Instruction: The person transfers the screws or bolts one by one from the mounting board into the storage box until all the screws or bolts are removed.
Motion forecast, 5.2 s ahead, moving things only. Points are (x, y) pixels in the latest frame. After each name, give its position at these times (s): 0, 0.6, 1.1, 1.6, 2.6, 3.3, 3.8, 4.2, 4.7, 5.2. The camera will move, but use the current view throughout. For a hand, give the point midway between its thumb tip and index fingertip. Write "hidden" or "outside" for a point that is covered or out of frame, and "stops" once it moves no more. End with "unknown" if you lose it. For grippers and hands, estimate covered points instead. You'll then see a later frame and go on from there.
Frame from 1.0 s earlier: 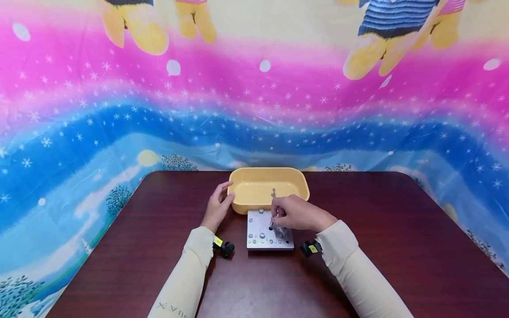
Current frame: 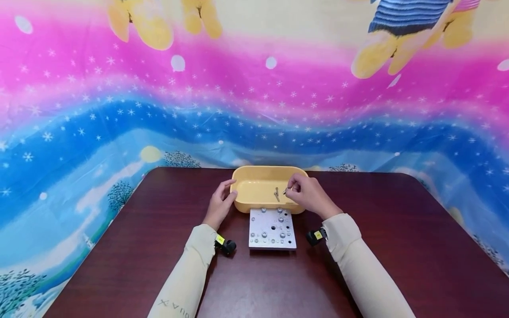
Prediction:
thick silver bolt: (285, 191) (285, 192) (284, 193) (281, 191) (280, 189) (276, 184) stops
right hand: (292, 191) (290, 191) (287, 195) (284, 197) (283, 193) (287, 184) (296, 189) (308, 201) (295, 217) (283, 233)

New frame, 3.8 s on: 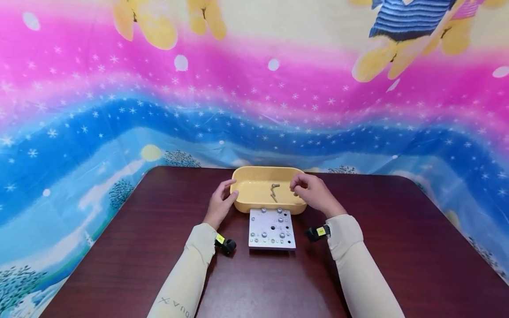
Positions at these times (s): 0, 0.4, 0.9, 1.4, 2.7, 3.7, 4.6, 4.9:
right hand: (296, 189) (307, 202) (295, 217) (283, 233) (278, 242) stops

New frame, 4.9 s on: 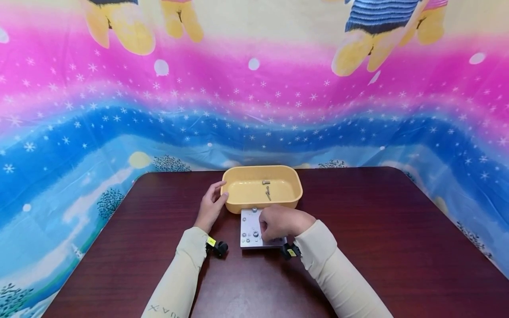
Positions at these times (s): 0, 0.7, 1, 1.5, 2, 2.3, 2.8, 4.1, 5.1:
small silver bolt: (264, 239) (264, 239) (263, 238) (263, 237) (261, 229) (262, 222) (269, 188) (269, 191) (282, 194)
right hand: (269, 238) (271, 238) (269, 237) (268, 234) (269, 225) (268, 218) (275, 187) (273, 190) (273, 180)

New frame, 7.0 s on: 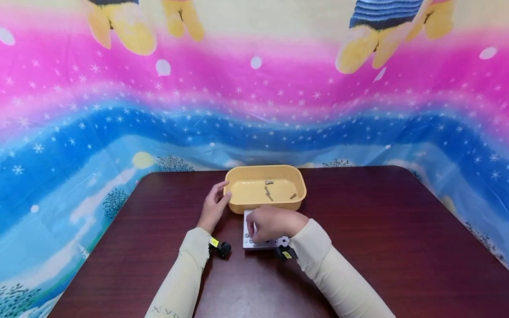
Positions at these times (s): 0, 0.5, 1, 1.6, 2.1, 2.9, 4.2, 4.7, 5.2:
small silver bolt: (251, 240) (251, 241) (251, 240) (251, 241) (250, 240) (250, 240) (247, 236) (249, 226) (254, 209)
right hand: (255, 239) (255, 241) (255, 242) (255, 240) (255, 239) (255, 239) (250, 233) (250, 223) (257, 206)

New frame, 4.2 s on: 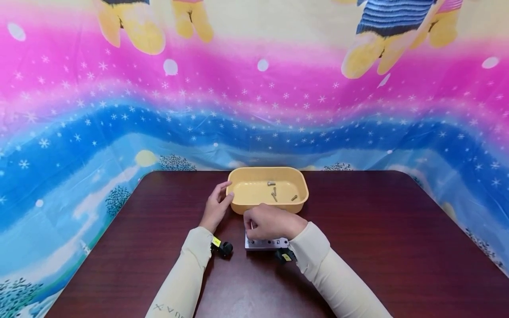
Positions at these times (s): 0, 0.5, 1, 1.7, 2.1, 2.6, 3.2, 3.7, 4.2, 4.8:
small silver bolt: (250, 237) (251, 226) (257, 210) (276, 191) (280, 192) (281, 194) (281, 195) stops
right hand: (252, 234) (253, 223) (260, 207) (281, 189) (285, 188) (286, 191) (287, 191) (287, 184) stops

